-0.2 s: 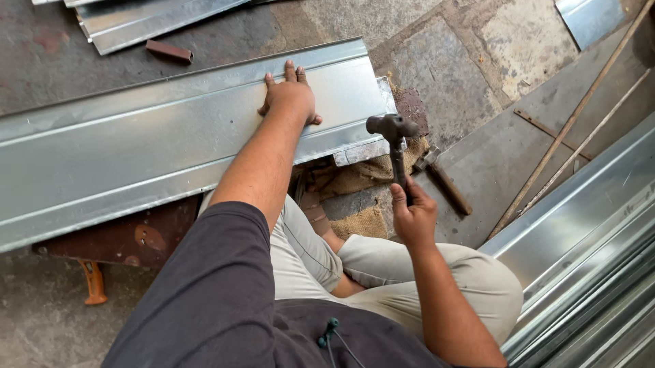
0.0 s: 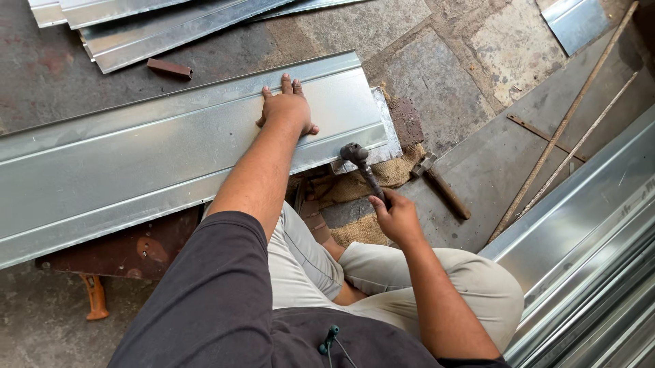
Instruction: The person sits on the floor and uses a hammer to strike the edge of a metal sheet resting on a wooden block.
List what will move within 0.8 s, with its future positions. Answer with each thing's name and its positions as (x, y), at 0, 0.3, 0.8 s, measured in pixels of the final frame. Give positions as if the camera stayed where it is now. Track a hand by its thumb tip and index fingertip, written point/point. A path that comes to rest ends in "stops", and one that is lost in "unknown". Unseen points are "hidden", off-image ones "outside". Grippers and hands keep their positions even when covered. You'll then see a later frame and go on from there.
ball-peen hammer with dark handle: (369, 178) (384, 211) (360, 224)
left hand: (317, 135)/(294, 79) (317, 134)/(300, 79) (150, 95)/(114, 78)
right hand: (373, 197)/(377, 192) (378, 230)/(382, 228) (360, 234)/(359, 230)

